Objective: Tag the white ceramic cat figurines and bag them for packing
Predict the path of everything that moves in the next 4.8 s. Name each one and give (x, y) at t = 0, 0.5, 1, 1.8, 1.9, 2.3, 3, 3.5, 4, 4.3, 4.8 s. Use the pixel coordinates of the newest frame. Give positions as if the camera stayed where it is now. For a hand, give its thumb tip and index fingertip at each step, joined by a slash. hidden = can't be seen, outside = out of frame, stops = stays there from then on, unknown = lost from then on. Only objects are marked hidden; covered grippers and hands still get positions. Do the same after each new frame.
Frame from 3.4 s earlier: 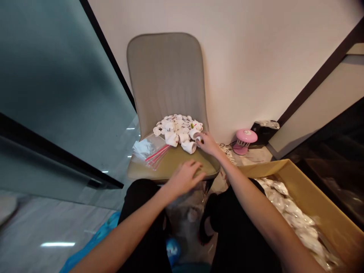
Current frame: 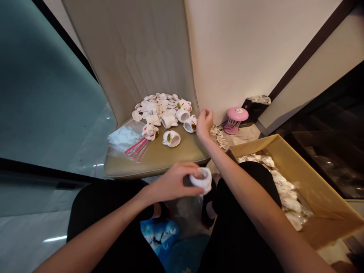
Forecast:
white ceramic cat figurine: (201, 180) (165, 139) (172, 124) (155, 138) (156, 139) (152, 139) (138, 136) (134, 134) (121, 137) (142, 110) (172, 93)
left hand: (205, 192)/(197, 185) (165, 135)/(171, 122) (180, 138)/(176, 114) (150, 127)/(169, 124) (153, 128)/(169, 120) (144, 118)/(162, 131) (136, 124)/(144, 122) unknown
right hand: (204, 109)/(202, 110) (218, 104)/(210, 109) (185, 132)/(184, 115) (163, 150)/(165, 136) (164, 149)/(164, 136) (159, 149)/(166, 125) (159, 132)/(159, 128) (141, 149)/(143, 126) (127, 153)/(126, 124) (141, 125)/(149, 107) (172, 100)/(172, 102)

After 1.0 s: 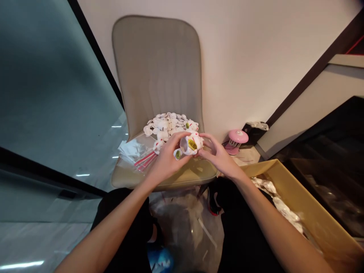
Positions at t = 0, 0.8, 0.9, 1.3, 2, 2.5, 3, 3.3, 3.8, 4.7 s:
white ceramic cat figurine: (192, 144) (179, 155) (180, 156) (176, 155) (161, 151) (156, 151) (143, 153) (163, 133) (188, 120) (185, 122)
left hand: (195, 156)/(193, 136) (175, 146)/(187, 143) (177, 146)/(187, 140) (167, 136)/(179, 148) (155, 139)/(162, 139) unknown
right hand: (200, 151)/(198, 136) (178, 165)/(182, 153) (179, 165)/(181, 153) (175, 164)/(184, 144) (176, 149)/(175, 145) (155, 162)/(161, 142) (142, 164)/(148, 139) (160, 141)/(169, 126) (187, 121)/(185, 122) (182, 124)/(186, 120)

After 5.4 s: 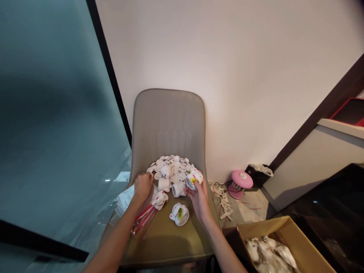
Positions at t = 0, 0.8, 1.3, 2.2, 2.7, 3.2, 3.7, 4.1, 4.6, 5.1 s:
white ceramic cat figurine: (195, 180) (196, 182) (194, 181) (197, 181) (193, 185) (194, 185) (195, 185) (193, 187) stops
small white round tag: hidden hidden hidden (184, 188) (187, 188) (187, 189) (192, 187) (191, 190) (192, 189) (189, 189)
left hand: (150, 176)/(150, 179) (151, 176)/(148, 178) (149, 175)/(148, 178) (189, 185)/(190, 181) (190, 187)/(192, 185) (188, 188)/(192, 184) (187, 182)/(186, 176) (188, 182)/(190, 177) (190, 184)/(191, 179) (188, 183)/(188, 178)
right hand: (195, 182)/(196, 177) (200, 181)/(193, 179) (197, 181)/(192, 180) (204, 177)/(202, 173) (197, 179)/(193, 177) (192, 184)/(193, 178) (194, 184)/(193, 178) (194, 183)/(191, 179) (196, 182)/(190, 180) (191, 186)/(189, 178)

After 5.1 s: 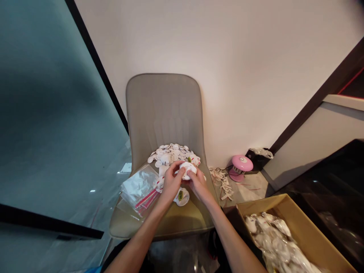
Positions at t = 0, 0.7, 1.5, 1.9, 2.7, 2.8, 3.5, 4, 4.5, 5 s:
white ceramic cat figurine: (188, 171) (189, 171) (195, 171) (196, 169) (199, 183) (201, 185) (197, 212) stops
white ceramic cat figurine: (182, 197) (182, 197) (182, 197) (182, 197) (182, 197) (185, 199) (190, 181) (199, 180) (194, 179) (194, 182)
left hand: (184, 168)/(185, 164) (188, 172)/(187, 172) (194, 176)/(193, 179) (196, 175)/(195, 179) (188, 182)/(183, 181) (188, 189)/(182, 185) (186, 189)/(188, 177) (158, 167)/(160, 161) (157, 171)/(161, 167) (158, 170)/(160, 165)
right hand: (188, 171)/(187, 164) (194, 166)/(192, 161) (199, 164)/(197, 160) (201, 165)/(200, 160) (207, 173)/(202, 165) (208, 179)/(203, 170) (195, 189)/(196, 178) (200, 174)/(200, 170) (200, 174)/(197, 174) (200, 176)/(197, 173)

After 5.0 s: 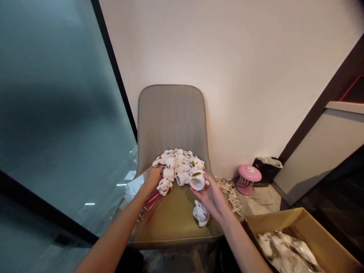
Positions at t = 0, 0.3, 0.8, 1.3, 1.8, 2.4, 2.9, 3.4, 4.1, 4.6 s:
small white round tag: hidden (159, 167) (182, 176) (196, 179) (195, 180) hidden hidden hidden hidden hidden
left hand: (162, 173)/(165, 168) (161, 169)/(160, 168) (187, 173)/(185, 172) (200, 182)/(197, 179) (195, 181)/(194, 182) (194, 181)/(191, 184) (196, 185)/(197, 188) (196, 181)/(194, 186) (195, 181)/(195, 185) (193, 179)/(193, 183)

